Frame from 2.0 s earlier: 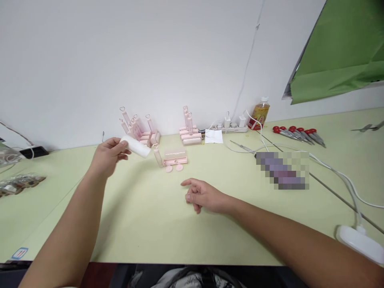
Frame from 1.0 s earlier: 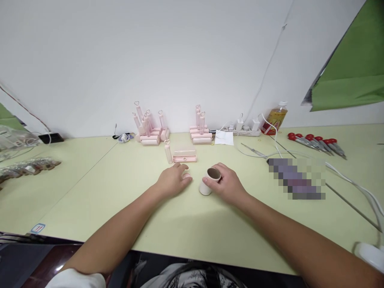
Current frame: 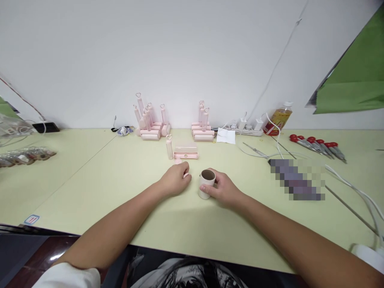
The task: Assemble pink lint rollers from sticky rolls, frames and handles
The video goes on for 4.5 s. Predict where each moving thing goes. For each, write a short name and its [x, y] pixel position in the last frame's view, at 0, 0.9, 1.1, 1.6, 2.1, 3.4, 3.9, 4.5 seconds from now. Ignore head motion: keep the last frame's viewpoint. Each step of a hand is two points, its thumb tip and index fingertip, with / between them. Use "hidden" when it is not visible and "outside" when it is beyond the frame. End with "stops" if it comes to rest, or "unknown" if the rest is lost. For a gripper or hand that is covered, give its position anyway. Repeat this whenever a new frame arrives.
white sticky roll: [206, 184] [201, 188] [202, 188] [204, 189] [207, 187] [209, 189] [205, 172] [204, 173]
round pink end cap: [187, 174] [192, 181] [193, 182] [197, 175] [201, 170] [212, 170] hidden hidden
round pink end cap: [178, 161] [178, 161] [178, 161] [178, 161] hidden [186, 177] [182, 169] [186, 171]
left hand: [189, 176]/[186, 176] [206, 192]/[196, 181] [207, 192]/[199, 180] [206, 188]/[197, 171] [206, 186]/[200, 164] [190, 179]/[184, 177] [186, 172]/[180, 172] [189, 170]/[185, 170]
right hand: [200, 187]/[205, 183] [197, 196]/[193, 172] [197, 196]/[193, 172] [200, 188]/[196, 168] [202, 183]/[203, 164] [205, 176]/[211, 172] [214, 166]/[218, 165] [211, 168]/[214, 169]

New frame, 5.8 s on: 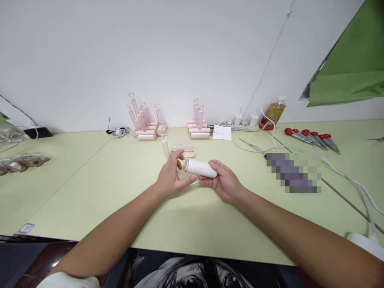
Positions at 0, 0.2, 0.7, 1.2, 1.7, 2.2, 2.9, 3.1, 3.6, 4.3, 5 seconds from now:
white sticky roll: [201, 169] [205, 165] [208, 163] [209, 162] [210, 161] [205, 171] [201, 177] [200, 177] [201, 178] [204, 178] [202, 191]
round pink end cap: hidden hidden hidden hidden hidden hidden [213, 166] [208, 164] [206, 162] hidden hidden
round pink end cap: [187, 166] [191, 159] [195, 157] [196, 158] [196, 156] [191, 173] [190, 188] [192, 189] [193, 193] hidden hidden
pink roller frame: [185, 154] [185, 154] [185, 154] [184, 159] [189, 174] [187, 167] [193, 168] [193, 168] [192, 172] [195, 168] [193, 187]
left hand: [194, 176]/[184, 152] [192, 171]/[179, 149] [188, 169]/[187, 158] [187, 168]/[185, 162] [183, 175]/[184, 176] [187, 160]/[185, 168] [195, 164]/[192, 171] [194, 163]/[196, 167] [196, 164]/[200, 168] [198, 166]/[198, 166] [199, 183]/[209, 170]
right hand: [209, 163]/[210, 165] [212, 161]/[212, 163] [214, 160]/[216, 161] [216, 160]/[217, 161] [216, 158]/[219, 158] [211, 160]/[214, 166] [203, 167]/[209, 167] [205, 165]/[203, 165] [199, 174]/[204, 164] [214, 160]/[190, 167] [203, 171]/[191, 188]

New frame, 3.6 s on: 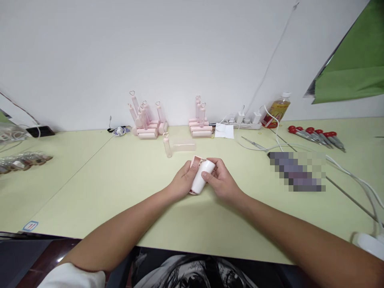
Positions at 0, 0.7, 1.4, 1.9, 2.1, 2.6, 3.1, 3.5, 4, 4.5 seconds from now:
white sticky roll: [203, 177] [206, 176] [204, 190] [202, 195] [201, 196] [199, 198] [201, 196] [201, 198] [200, 174] [203, 169]
pink roller frame: [194, 170] [198, 167] [196, 186] [195, 190] [193, 194] [189, 198] [191, 196] [191, 199] [193, 181] [197, 175]
left hand: [199, 162]/[202, 166] [200, 164]/[200, 164] [202, 182]/[211, 168] [201, 178]/[208, 174] [202, 178]/[207, 177] [202, 178]/[205, 179] [196, 173]/[208, 174] [197, 168]/[206, 178] [183, 153]/[183, 152] [174, 148]/[172, 136]
right hand: [202, 173]/[206, 163] [217, 158]/[192, 166] [205, 169]/[193, 186] [202, 171]/[189, 194] [202, 171]/[188, 195] [201, 172]/[187, 199] [203, 171]/[188, 193] [203, 170]/[188, 196] [195, 186]/[197, 179] [197, 179]/[201, 176]

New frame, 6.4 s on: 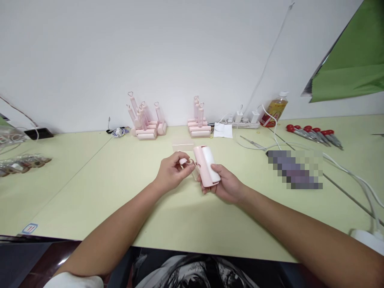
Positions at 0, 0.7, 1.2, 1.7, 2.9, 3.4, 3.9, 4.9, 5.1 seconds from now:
pink roller frame: [202, 166] [205, 168] [207, 170] hidden [212, 171] stops
clear pink handle tube: [193, 170] [188, 158] [192, 162] [199, 168] [202, 177] [205, 171] [202, 176] [203, 183] [203, 184]
pink heart-loop handle cap: [182, 161] [168, 153] [174, 156] [190, 162] [208, 190] [195, 194] [183, 198] [189, 179] [189, 181]
left hand: [194, 167]/[190, 162] [177, 152]/[171, 152] [185, 156]/[178, 155] [202, 175]/[196, 158] [199, 182]/[190, 188] [219, 242]/[208, 224] [190, 205]/[186, 195] [193, 185]/[194, 183] [193, 184]/[195, 183]
right hand: [209, 164]/[198, 168] [205, 167]/[206, 160] [210, 174]/[207, 159] [201, 178]/[195, 165] [202, 186]/[201, 182] [203, 178]/[201, 174] [200, 181]/[198, 177] [198, 188]/[197, 187] [198, 189]/[200, 190]

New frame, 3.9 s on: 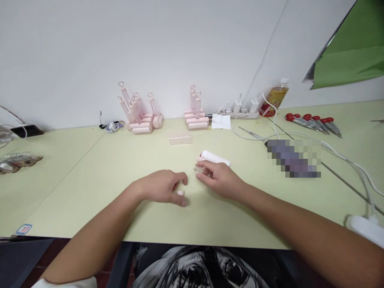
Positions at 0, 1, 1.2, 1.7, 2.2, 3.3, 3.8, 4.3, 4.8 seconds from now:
pink roller frame: [203, 159] [203, 159] [203, 159] [203, 159] [203, 159] [203, 159] [213, 172] [208, 165] [207, 165]
clear pink handle tube: [200, 170] [202, 177] [202, 177] [200, 182] [200, 187] [196, 173] [190, 167] [190, 166] [193, 169]
pink heart-loop handle cap: [181, 193] [187, 174] [187, 175] [189, 182] [190, 186] hidden hidden hidden hidden
left hand: [189, 199]/[185, 189] [191, 179]/[193, 176] [191, 178]/[194, 177] [193, 183]/[181, 189] [195, 188]/[183, 193] [195, 178]/[194, 170] [186, 172]/[188, 166] [187, 173]/[187, 167] [188, 176]/[187, 170]
right hand: [198, 175]/[196, 170] [197, 182]/[195, 181] [196, 182]/[198, 183] [196, 189]/[202, 188] [198, 193]/[202, 191] [200, 166]/[201, 174] [208, 166]/[211, 153] [211, 156]/[209, 159] [208, 156]/[207, 157]

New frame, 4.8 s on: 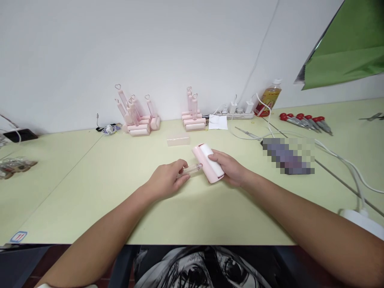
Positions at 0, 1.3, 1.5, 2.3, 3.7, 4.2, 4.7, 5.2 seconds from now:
white sticky roll: [212, 161] [204, 141] [216, 137] [189, 158] [179, 142] [167, 130] [157, 120] [148, 112]
pink roller frame: [205, 165] [208, 147] [219, 143] [197, 163] [179, 141] [167, 129] [156, 119] [148, 110]
clear pink handle tube: [191, 170] [210, 167] [218, 159] [221, 177] [192, 131] [171, 117] [155, 106] [142, 98]
pink heart-loop handle cap: hidden [214, 191] [216, 178] [249, 194] [198, 126] [171, 108] [152, 94] [138, 83]
clear roller cover: [178, 142] [178, 142] [179, 142] [183, 146] [178, 145] [167, 134] [157, 123] [148, 114]
left hand: [187, 176]/[186, 170] [210, 174]/[208, 170] [195, 144]/[191, 143] [184, 149]/[185, 147] [179, 150]/[174, 140] unknown
right hand: [206, 156]/[204, 157] [203, 152]/[198, 159] [212, 146]/[207, 152] [196, 163]/[194, 171] [208, 151]/[199, 157] [200, 160]/[193, 163] [198, 161]/[193, 163] [195, 166]/[191, 168]

